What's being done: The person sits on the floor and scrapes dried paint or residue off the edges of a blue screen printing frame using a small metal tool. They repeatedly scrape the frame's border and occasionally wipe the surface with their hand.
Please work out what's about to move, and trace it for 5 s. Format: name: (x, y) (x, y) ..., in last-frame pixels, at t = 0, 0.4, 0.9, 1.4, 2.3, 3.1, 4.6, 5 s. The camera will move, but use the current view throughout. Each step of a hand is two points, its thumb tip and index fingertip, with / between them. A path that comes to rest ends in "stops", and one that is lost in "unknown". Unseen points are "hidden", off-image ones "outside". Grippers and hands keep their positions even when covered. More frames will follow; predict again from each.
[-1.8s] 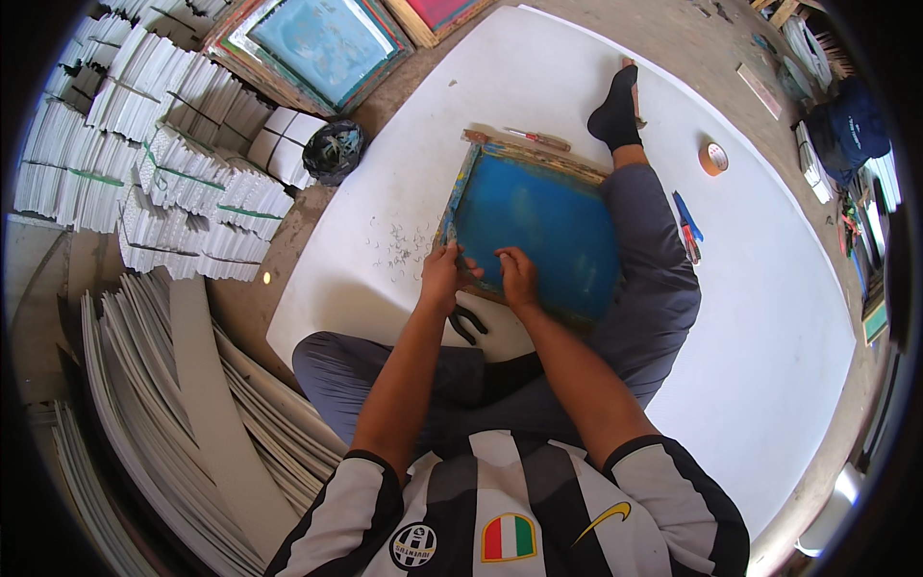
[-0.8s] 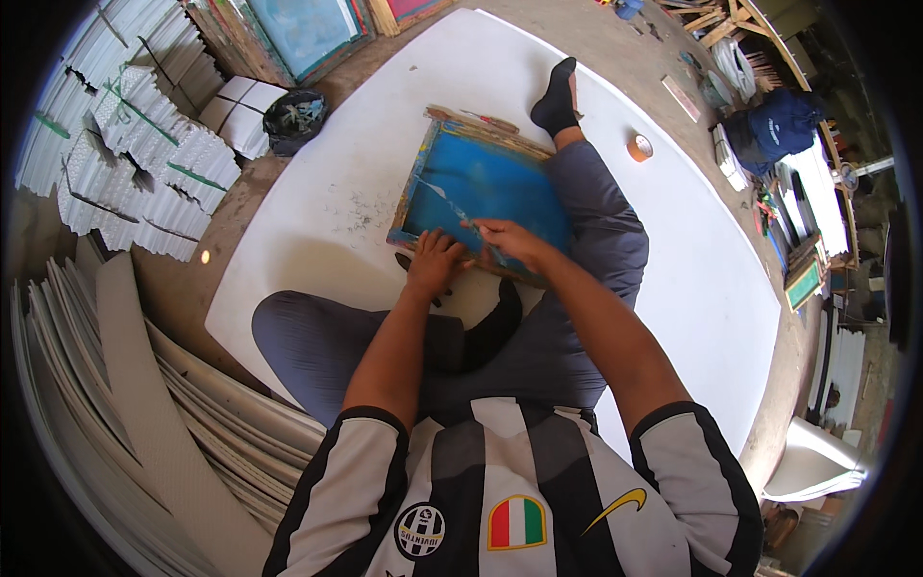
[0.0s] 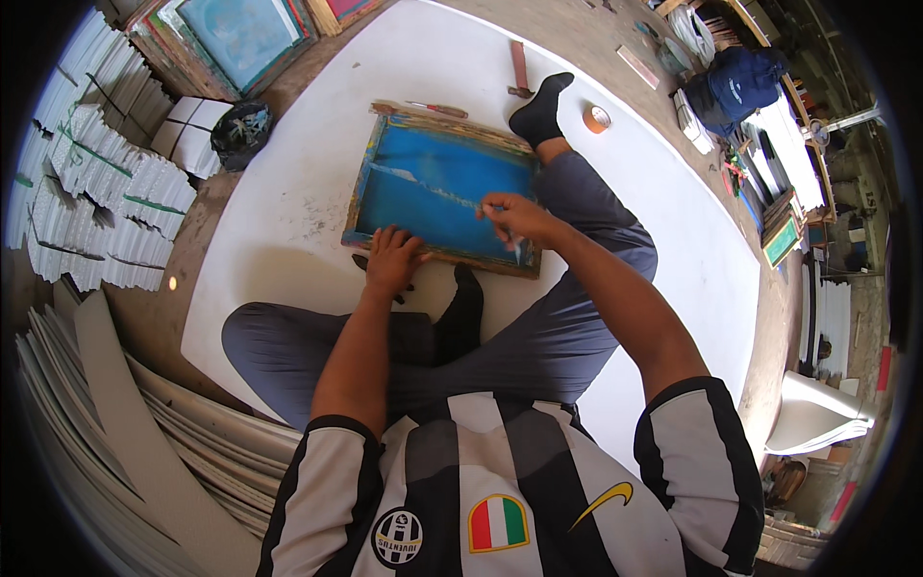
long paint-stained tape strip: (450, 196) (459, 172) (364, 237) (355, 235) (382, 187) (374, 199) (376, 201) (376, 225)
left hand: (426, 256)/(419, 241) (424, 256)/(417, 240) (350, 177)/(372, 189) (371, 173)/(373, 191) (349, 110)/(357, 126) (361, 139)/(353, 156) (366, 133)/(360, 145) (334, 147)/(339, 161)
right hand: (484, 212)/(486, 229) (502, 178)/(504, 188) (372, 304)/(376, 302) (388, 256)/(391, 231) (386, 256)/(394, 232) (383, 259)/(392, 240) stops

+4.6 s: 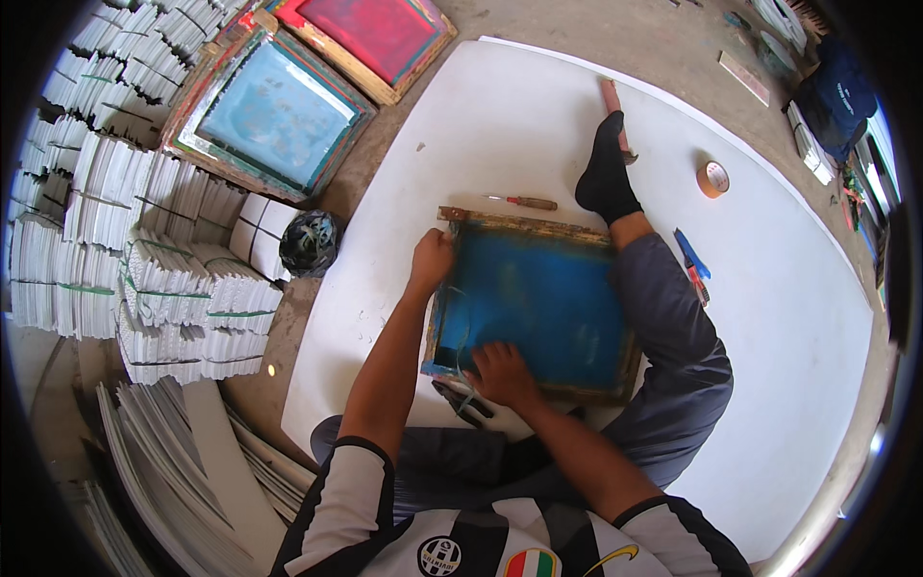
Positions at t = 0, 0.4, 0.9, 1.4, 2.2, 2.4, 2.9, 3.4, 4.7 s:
long paint-stained tape strip: (463, 306) (462, 336) (454, 346) (467, 361) (463, 361) (450, 316) (449, 304) (422, 381) (399, 360)
left hand: (444, 230)/(442, 241) (409, 253)/(418, 267) (436, 315)/(420, 315) (454, 294)/(441, 297) (439, 281)/(435, 286) (402, 237)/(404, 247) (363, 283)/(374, 295) (415, 351)/(433, 345) (397, 364)/(415, 355)
right hand: (467, 374)/(477, 354) (472, 367)/(483, 352) (476, 362)/(488, 347) (475, 364)/(488, 349) (474, 364)/(488, 351) (471, 367)/(483, 350) (436, 332)/(439, 334) (428, 365)/(433, 357) (387, 351)/(396, 352)

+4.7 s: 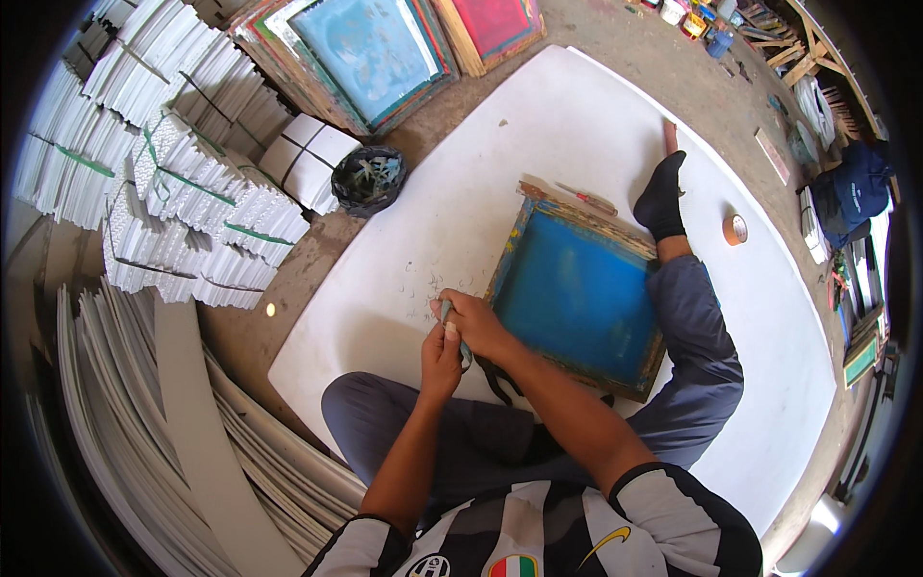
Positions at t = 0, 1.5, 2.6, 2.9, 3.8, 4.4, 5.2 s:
long paint-stained tape strip: (450, 322) (359, 151) hidden hidden hidden hidden hidden
blue utility knife: (711, 286) (711, 286) (711, 286) (711, 286) (711, 229) (549, 205) (549, 208)
left hand: (452, 324)/(466, 319) (357, 150)/(354, 156) (553, 203)/(543, 205) (692, 242)/(685, 238) (596, 227)/(588, 221) (528, 232)/(523, 208) (527, 230)/(524, 214)
right hand: (440, 309)/(444, 313) (436, 310)/(439, 290) (597, 229)/(599, 228) (698, 240)/(699, 239) (700, 237)/(708, 233) (555, 217)/(550, 201) (565, 222)/(547, 206)

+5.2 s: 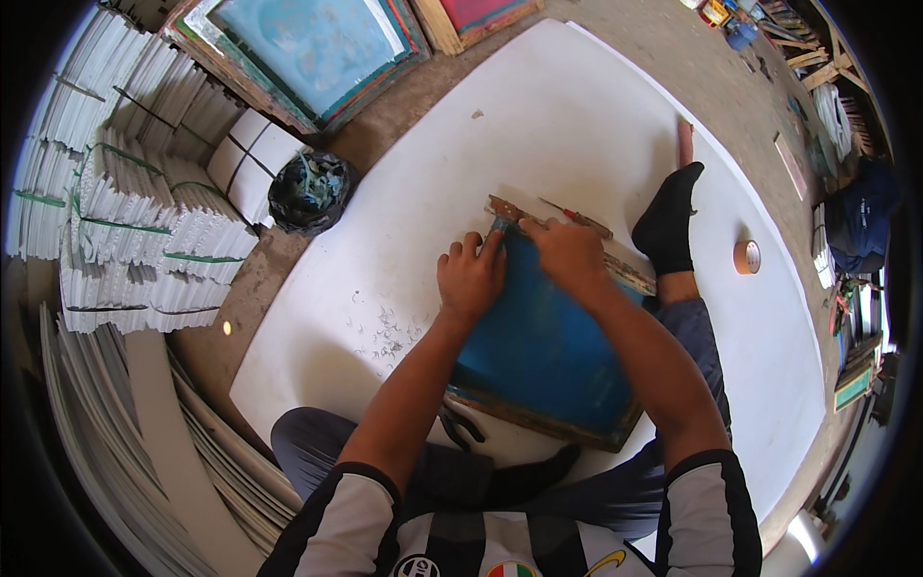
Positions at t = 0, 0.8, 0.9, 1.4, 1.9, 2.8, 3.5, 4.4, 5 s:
blue utility knife: (525, 228) (578, 223) (580, 222) (579, 224) (560, 221) (574, 242) (564, 248) (562, 256) (489, 229)
short paint-stained tape scrap: (498, 226) (498, 225) (500, 223) (501, 220) (489, 218) (501, 215) (479, 217) (473, 217) (372, 209)
left hand: (498, 251)/(495, 232) (499, 229)/(493, 224) (499, 227)/(493, 223) (491, 221)/(495, 213) (489, 221)/(479, 220) (492, 222)/(510, 214) (482, 217)/(480, 209) (474, 228)/(481, 220) (374, 209)/(372, 207)
right hand: (544, 243)/(524, 221) (582, 238)/(585, 217) (584, 235)/(587, 217) (586, 237)/(588, 218) (561, 230)/(568, 216) (573, 248)/(581, 234) (561, 254)/(569, 241) (555, 261)/(563, 251) (490, 232)/(500, 230)

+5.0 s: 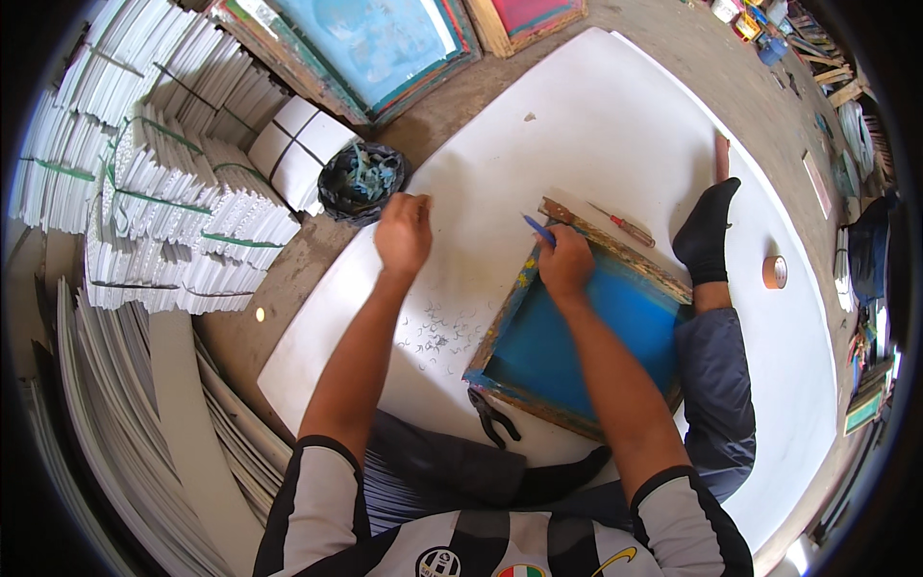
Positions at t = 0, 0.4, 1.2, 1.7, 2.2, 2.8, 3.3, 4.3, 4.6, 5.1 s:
blue utility knife: (541, 231) (495, 195) (520, 236) (542, 372) (603, 328) (605, 352) stops
red-handled screwdriver: (625, 225) (625, 225) (625, 225) (625, 225) (625, 225) (625, 225) (625, 225) (620, 216) (613, 231) (508, 383)
short paint-stained tape scrap: (427, 203) (359, 166) (359, 161) (359, 161) hidden hidden hidden hidden hidden hidden
left hand: (427, 204)/(426, 201) (360, 188)/(353, 192) (428, 267)/(424, 263) (487, 328)/(478, 327) (473, 347)/(464, 347) (473, 347)/(470, 349) (490, 348)/(480, 333) (478, 379)/(464, 358) (494, 392)/(477, 353) (493, 402)/(480, 370)
right hand: (540, 234)/(549, 233) (489, 200)/(503, 206) (519, 244)/(529, 237) (539, 366)/(546, 353) (599, 334)/(610, 318) (541, 356)/(553, 323) (514, 338)/(510, 304) (628, 219)/(641, 216) (619, 240)/(628, 229) (525, 391)/(520, 369)

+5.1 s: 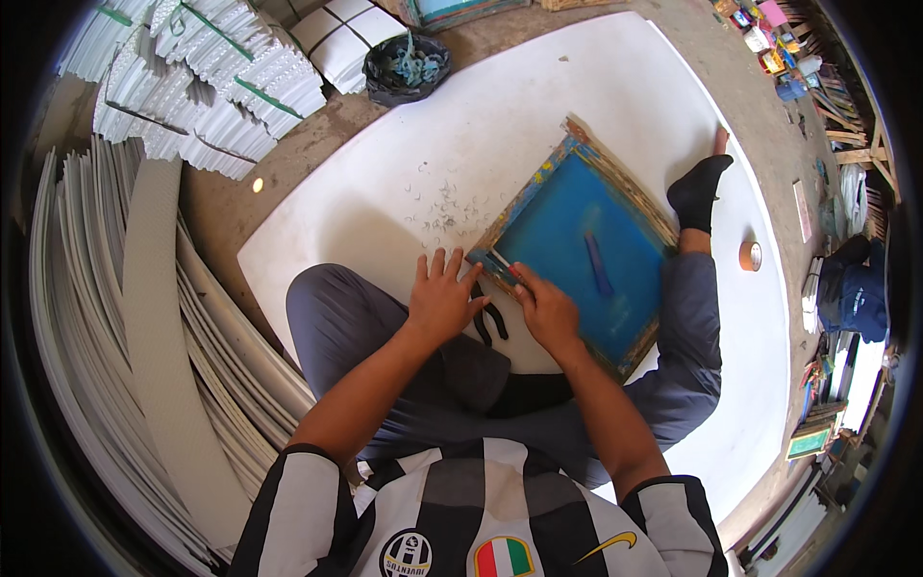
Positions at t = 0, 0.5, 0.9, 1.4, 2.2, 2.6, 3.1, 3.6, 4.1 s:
red-handled screwdriver: (511, 268) (512, 268) (501, 273) (488, 276) (498, 301) (499, 307) (494, 306) (491, 297) (492, 290)
left hand: (483, 298)/(477, 262) (474, 284)/(459, 262) (481, 282)/(462, 254) (475, 286)/(466, 259) (459, 276)/(471, 256) (469, 279)/(485, 264) (476, 250)/(501, 240) (499, 243)/(515, 249) (508, 244)/(509, 246)
right hand: (518, 290)/(517, 267) (516, 286)/(516, 266) (512, 288)/(509, 267) (498, 301)/(496, 275) (495, 304)/(504, 295) (498, 311)/(501, 300) (493, 311)/(502, 292) (487, 315)/(494, 299) (482, 315)/(496, 292)

